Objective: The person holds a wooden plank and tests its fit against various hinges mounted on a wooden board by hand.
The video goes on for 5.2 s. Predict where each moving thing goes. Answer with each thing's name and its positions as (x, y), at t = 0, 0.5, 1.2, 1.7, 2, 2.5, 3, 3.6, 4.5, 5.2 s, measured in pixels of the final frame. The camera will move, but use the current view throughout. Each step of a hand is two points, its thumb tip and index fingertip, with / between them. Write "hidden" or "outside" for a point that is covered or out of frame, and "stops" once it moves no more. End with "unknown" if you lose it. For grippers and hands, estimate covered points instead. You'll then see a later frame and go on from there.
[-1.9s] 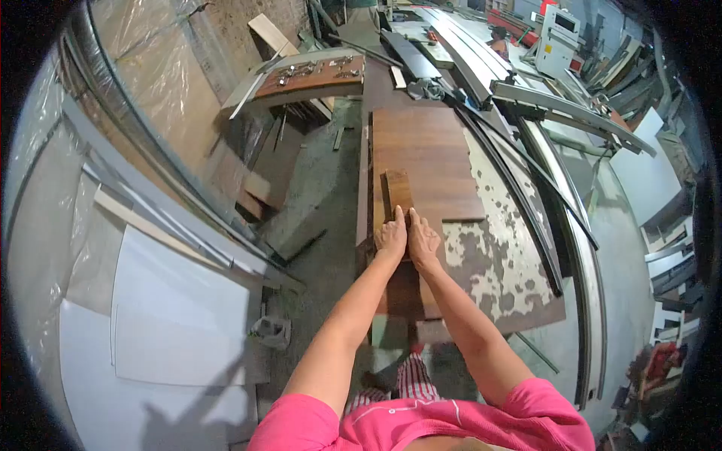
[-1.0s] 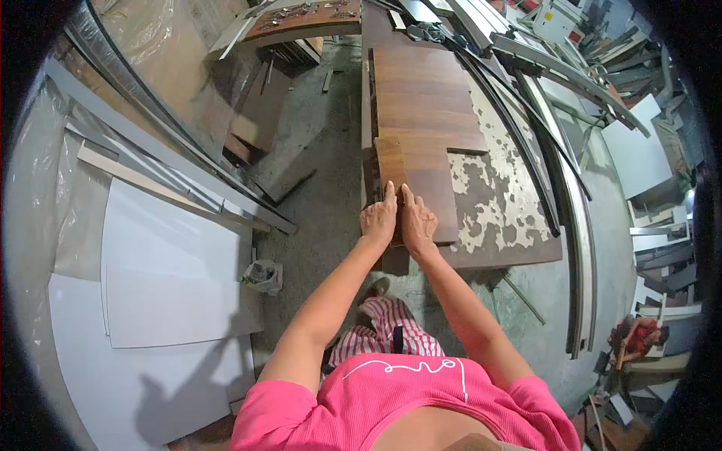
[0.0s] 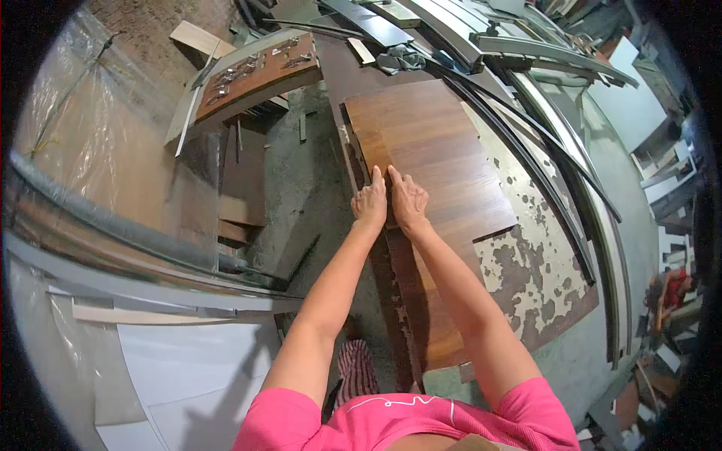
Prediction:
short brown wooden plank: (379, 167) (363, 124) (358, 96) (360, 132) (371, 162) (378, 200) (383, 199) stops
left hand: (383, 182)/(374, 169) (366, 134)/(360, 124) (360, 107)/(355, 97) (363, 145)/(359, 131) (376, 179)/(371, 165) (378, 223)/(380, 198) (63, 371)/(98, 398) (72, 408)/(77, 410) (359, 240)/(365, 243) (344, 228)/(349, 234)
right hand: (394, 186)/(393, 168) (380, 135)/(376, 122) (372, 108)/(371, 98) (375, 144)/(377, 136) (388, 189)/(389, 169) (394, 229)/(397, 209) (397, 227)/(399, 205) (396, 229)/(398, 209) (367, 247)/(398, 223) (377, 230)/(408, 231)

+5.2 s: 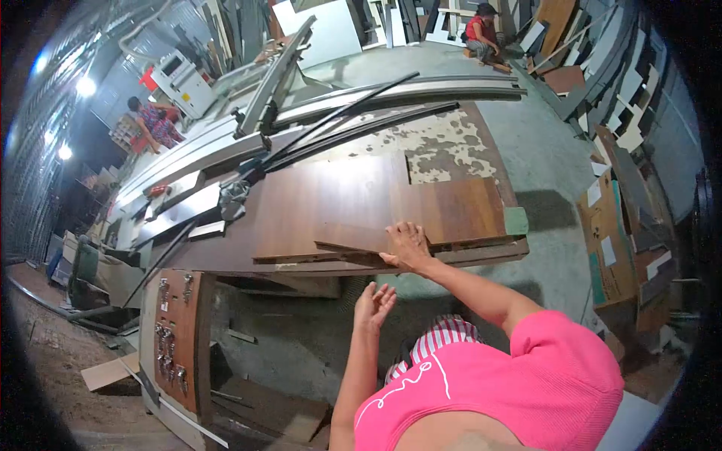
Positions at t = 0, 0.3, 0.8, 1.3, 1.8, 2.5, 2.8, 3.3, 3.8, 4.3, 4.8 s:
short brown wooden plank: (363, 240) (361, 241) (359, 239) (358, 244) (356, 238) (231, 290) (197, 329) (185, 282) stops
left hand: (372, 282)/(377, 283) (367, 294)/(375, 295) (371, 295)/(377, 294) (374, 279)/(381, 278) (371, 259)/(386, 269) (245, 292)/(256, 302) (207, 328)/(219, 333) (181, 302)/(176, 302) (185, 298)/(181, 298) stops
right hand: (383, 252)/(390, 226) (385, 255)/(390, 229) (384, 253)/(389, 226) (382, 251)/(383, 227) (381, 252)/(379, 226) (252, 306)/(248, 280) (215, 337)/(202, 320) (203, 293)/(195, 276) (195, 291)/(185, 276) (201, 291)/(190, 279) (200, 290)/(191, 278)

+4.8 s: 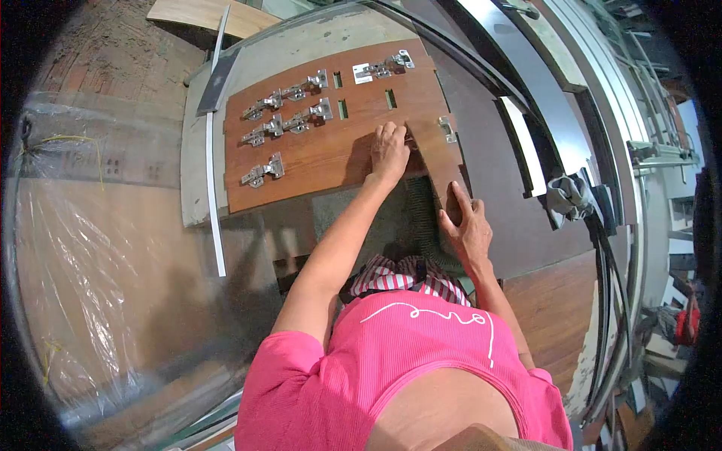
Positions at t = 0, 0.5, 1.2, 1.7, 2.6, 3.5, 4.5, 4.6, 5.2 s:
short brown wooden plank: (439, 163) (427, 114) (386, 75) (365, 69) (302, 86) (323, 126) (252, 107) (251, 99) (255, 133)
left hand: (400, 144)/(401, 134) (375, 88)/(367, 75) (370, 68)/(374, 66) (335, 66)/(335, 55) (250, 105)/(247, 97) (291, 132)/(287, 124) (239, 113)/(235, 104) (237, 115)/(231, 104) (234, 144)/(233, 136)
right hand: (444, 214)/(459, 184) (431, 163)/(447, 135) (388, 114)/(401, 88) (368, 109)/(382, 85) (317, 126)/(320, 96) (341, 169)/(339, 133) (270, 126)/(270, 100) (273, 125)/(273, 98) (282, 161)/(277, 132)

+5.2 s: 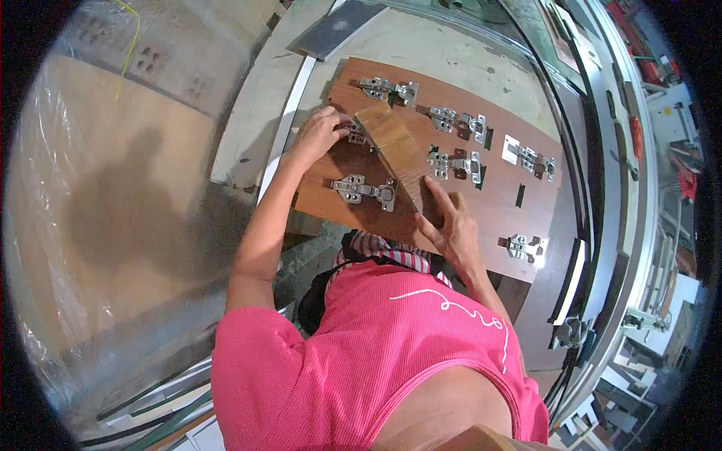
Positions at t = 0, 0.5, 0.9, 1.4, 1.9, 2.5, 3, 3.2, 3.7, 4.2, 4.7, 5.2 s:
short brown wooden plank: (400, 158) (407, 157) (405, 213) (405, 210) (423, 241) (375, 220) (365, 166) (374, 160) (377, 156) (384, 111) (421, 123) (463, 157)
left hand: (344, 132)/(347, 120) (339, 136)/(335, 115) (337, 189)/(336, 175) (332, 189)/(331, 169) (336, 188)/(335, 175) (331, 190)/(333, 173) (336, 145)/(332, 121) (346, 132)/(348, 119) (344, 132)/(347, 119) (360, 88)/(364, 76) (376, 83)/(379, 69) (432, 116)/(435, 107)
right hand: (419, 218)/(430, 180) (419, 215)/(430, 175) (437, 259)/(437, 223) (427, 264)/(433, 227) (426, 297)/(443, 265) (387, 282)/(402, 247) (370, 234)/(388, 197) (374, 219)/(394, 186) (375, 216)/(394, 182) (378, 164)/(405, 134) (405, 177)/(435, 153) (439, 203)/(470, 184)

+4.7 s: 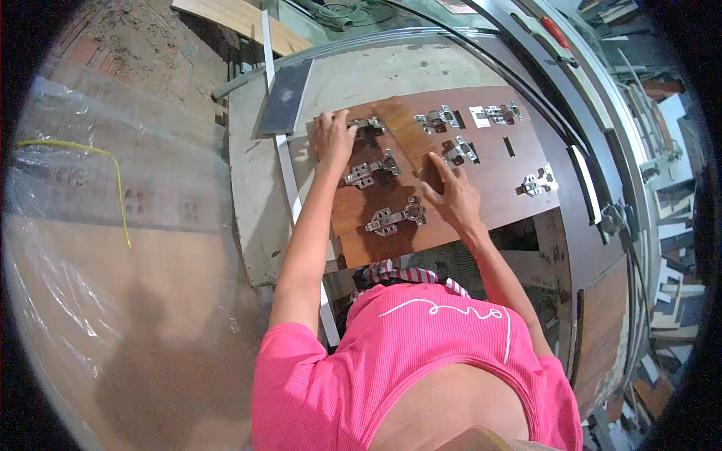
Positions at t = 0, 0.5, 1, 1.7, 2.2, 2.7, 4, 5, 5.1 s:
short brown wooden plank: (412, 139) (457, 146) (483, 181) (476, 202) (563, 204) (559, 202) (545, 138) (572, 166) (572, 166)
left hand: (352, 127)/(347, 115) (408, 129)/(406, 120) (428, 176)/(427, 162) (426, 181)/(428, 168) (531, 194)/(530, 178) (529, 192)/(530, 176) (477, 117)/(478, 110) (513, 127)/(509, 104) (543, 138)/(537, 114)
right hand: (425, 187)/(435, 155) (460, 191)/(473, 162) (486, 236)/(502, 205) (478, 255)/(491, 224) (547, 250)/(569, 229) (553, 247)/(566, 223) (542, 176)/(547, 153) (610, 225)/(617, 219) (621, 231)/(626, 230)

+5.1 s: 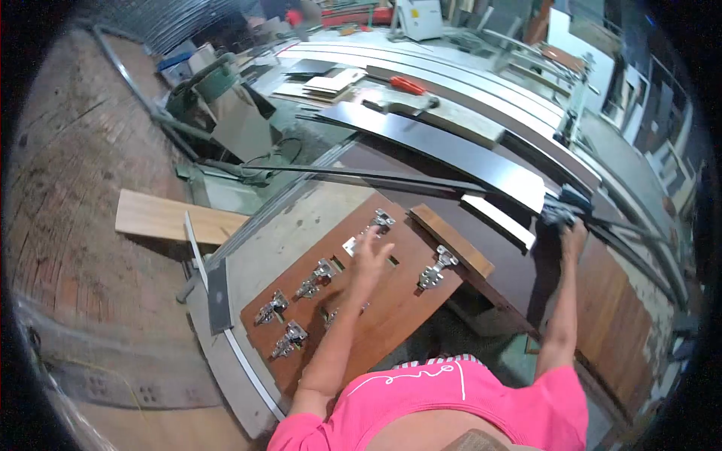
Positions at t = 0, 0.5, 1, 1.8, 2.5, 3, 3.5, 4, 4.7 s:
short brown wooden plank: (452, 240) (452, 240) (448, 252) (452, 234) (447, 242) (447, 275) (449, 285) (448, 286) (394, 239)
crumpled grey cloth: (558, 215) (470, 242) (555, 277) hidden hidden hidden hidden hidden hidden
left hand: (392, 246)/(377, 227) (469, 259)/(467, 237) (482, 308)/(494, 279) (386, 274)/(366, 256) (426, 292)/(416, 275) (427, 286)/(420, 275) (422, 289)/(416, 280) (421, 293)/(417, 281) (358, 248)/(357, 240)
right hand: (564, 226)/(569, 219) (482, 249)/(492, 234) (572, 295)/(563, 279) (321, 17)/(315, 0) (456, 262)/(461, 236) (467, 320)/(470, 289) (468, 325)/(468, 297) (467, 324)/(467, 299) (411, 268)/(407, 246)

